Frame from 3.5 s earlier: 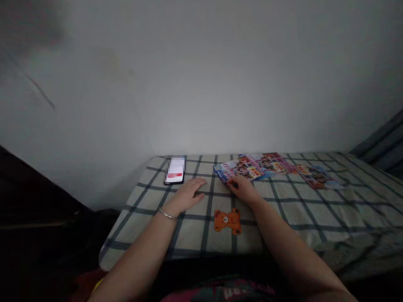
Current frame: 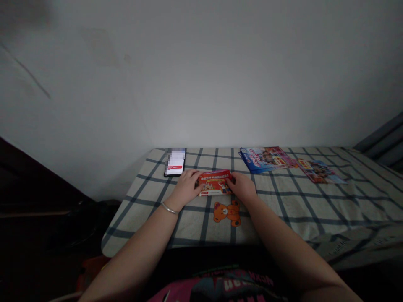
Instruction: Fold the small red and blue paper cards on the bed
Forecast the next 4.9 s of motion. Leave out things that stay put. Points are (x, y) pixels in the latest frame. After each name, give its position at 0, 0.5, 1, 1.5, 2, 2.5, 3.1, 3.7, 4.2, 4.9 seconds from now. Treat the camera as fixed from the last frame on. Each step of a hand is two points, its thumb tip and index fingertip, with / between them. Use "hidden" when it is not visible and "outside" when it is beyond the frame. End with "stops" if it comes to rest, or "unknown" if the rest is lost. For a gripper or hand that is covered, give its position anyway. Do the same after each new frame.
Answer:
left hand: (203, 184)/(205, 173) (204, 181)/(202, 175) (210, 181)/(198, 175) (210, 181)/(200, 176) (206, 177)/(204, 175) (205, 177)/(206, 171) (202, 173)/(205, 172) (204, 174)/(207, 173) (202, 174)/(205, 172) (201, 178)/(203, 178)
right hand: (227, 179)/(229, 181) (226, 179)/(230, 181) (226, 179)/(228, 179) (225, 179)/(228, 177) (225, 179)/(228, 179) (228, 175)/(231, 169) (230, 174)/(230, 171) (233, 173)/(232, 171) (230, 175)/(229, 173) (229, 179)/(228, 178)

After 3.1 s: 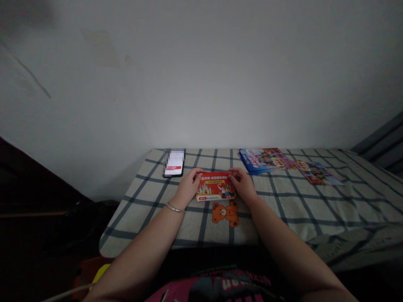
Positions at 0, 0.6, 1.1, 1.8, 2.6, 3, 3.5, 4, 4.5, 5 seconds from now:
left hand: (201, 174)/(204, 173) (203, 175)/(206, 174) (201, 175)/(204, 173) (200, 179)/(202, 179) (202, 179)/(204, 180) (204, 181)/(204, 183) (208, 191)/(205, 184) (210, 194)/(207, 184) (212, 198)/(208, 182) (214, 202)/(207, 182)
right hand: (229, 175)/(229, 172) (232, 174)/(231, 172) (229, 176)/(228, 174) (228, 180)/(226, 179) (228, 181)/(226, 179) (226, 181)/(224, 179) (219, 189)/(225, 181) (214, 195)/(223, 182) (212, 199)/(223, 182) (215, 202)/(223, 180)

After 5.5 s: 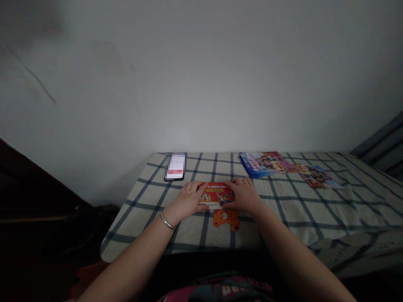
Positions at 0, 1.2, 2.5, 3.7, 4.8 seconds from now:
red and blue paper flyer: (215, 194) (213, 190) (216, 179) stops
left hand: (207, 207)/(208, 185) (209, 204)/(212, 185) (214, 188)/(215, 188) (213, 184)/(212, 185) (204, 179)/(204, 180)
right hand: (222, 208)/(225, 183) (220, 209)/(215, 194) (220, 188)/(218, 188) (224, 186)/(222, 186) (231, 181)/(230, 181)

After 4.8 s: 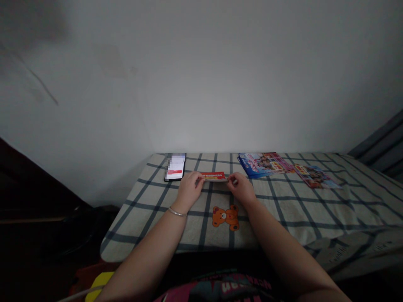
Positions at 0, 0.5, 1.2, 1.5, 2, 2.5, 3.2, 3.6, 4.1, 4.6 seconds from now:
left hand: (203, 179)/(203, 180) (206, 181)/(207, 183) (209, 186)/(211, 185) (211, 189)/(213, 189) (206, 188)/(208, 189) (202, 185)/(204, 185) (206, 185)/(212, 182) (203, 183)/(208, 180) (208, 186)/(213, 182) (200, 183)/(207, 177)
right hand: (230, 182)/(229, 181) (225, 183)/(223, 181) (218, 188)/(215, 188) (218, 188)/(216, 188) (227, 182)/(226, 184) (233, 178)/(231, 179) (222, 188)/(220, 187) (221, 189)/(219, 189) (217, 195)/(216, 193) (225, 191)/(221, 185)

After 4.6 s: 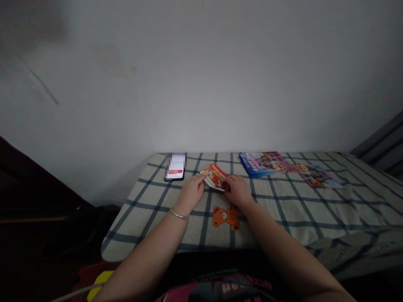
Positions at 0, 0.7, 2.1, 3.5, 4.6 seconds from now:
red and blue paper flyer: (215, 177) (216, 182) (215, 188) (219, 184) (215, 189)
left hand: (201, 183)/(208, 177) (206, 184)/(207, 170) stops
right hand: (226, 190)/(221, 185) (221, 189)/(220, 188) (223, 182)/(222, 181) (227, 178)/(227, 181) (221, 184)/(219, 184)

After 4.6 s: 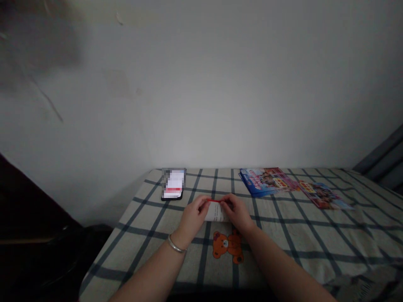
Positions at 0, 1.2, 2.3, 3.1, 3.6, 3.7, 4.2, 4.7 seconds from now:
left hand: (208, 203)/(211, 200) (201, 198)/(204, 196) (204, 205)/(208, 203) (210, 211)/(208, 210) (210, 213)/(209, 214) (210, 213)/(210, 214) (214, 212)/(213, 213) (212, 217)/(211, 212)
right hand: (222, 203)/(220, 203) (225, 200)/(222, 200) (225, 203)/(222, 203) (218, 212)/(220, 208) (218, 214)/(219, 208) (218, 215)/(219, 207) (219, 214)/(220, 208) (225, 213)/(219, 205)

